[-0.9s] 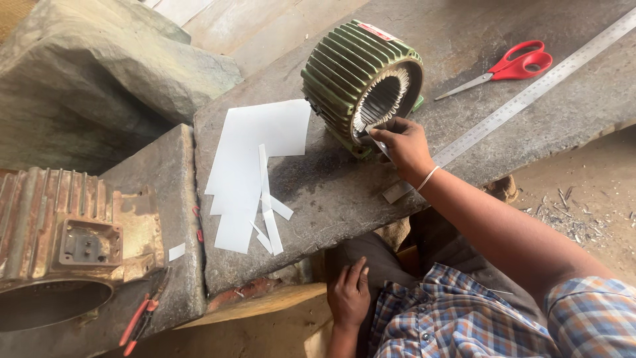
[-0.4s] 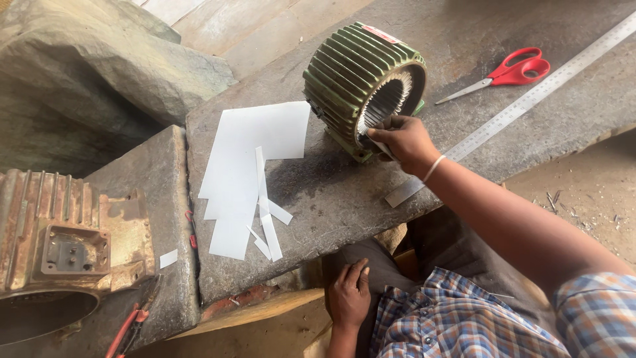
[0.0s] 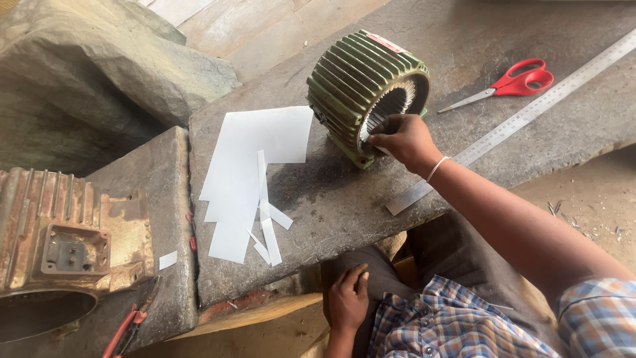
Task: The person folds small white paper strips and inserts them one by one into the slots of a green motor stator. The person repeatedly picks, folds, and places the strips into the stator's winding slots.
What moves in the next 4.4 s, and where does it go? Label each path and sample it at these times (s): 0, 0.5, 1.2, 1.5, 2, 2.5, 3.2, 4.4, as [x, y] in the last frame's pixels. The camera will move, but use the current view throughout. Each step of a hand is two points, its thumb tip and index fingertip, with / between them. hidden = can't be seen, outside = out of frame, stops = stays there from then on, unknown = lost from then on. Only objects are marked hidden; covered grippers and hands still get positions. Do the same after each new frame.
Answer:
left hand: [366, 272]/[365, 264] [359, 260]/[363, 256] [379, 187]/[334, 168] [381, 148]/[324, 126] [365, 148]/[323, 125] [369, 175]/[355, 165] [466, 235]/[469, 229] [313, 352]/[296, 341]
right hand: [370, 137]/[373, 137] [370, 138]/[373, 141] [410, 141]/[414, 154] [448, 74]/[434, 96] [440, 63]/[422, 83] [459, 49]/[438, 68] [533, 87]/[499, 84] [556, 263]/[566, 238]

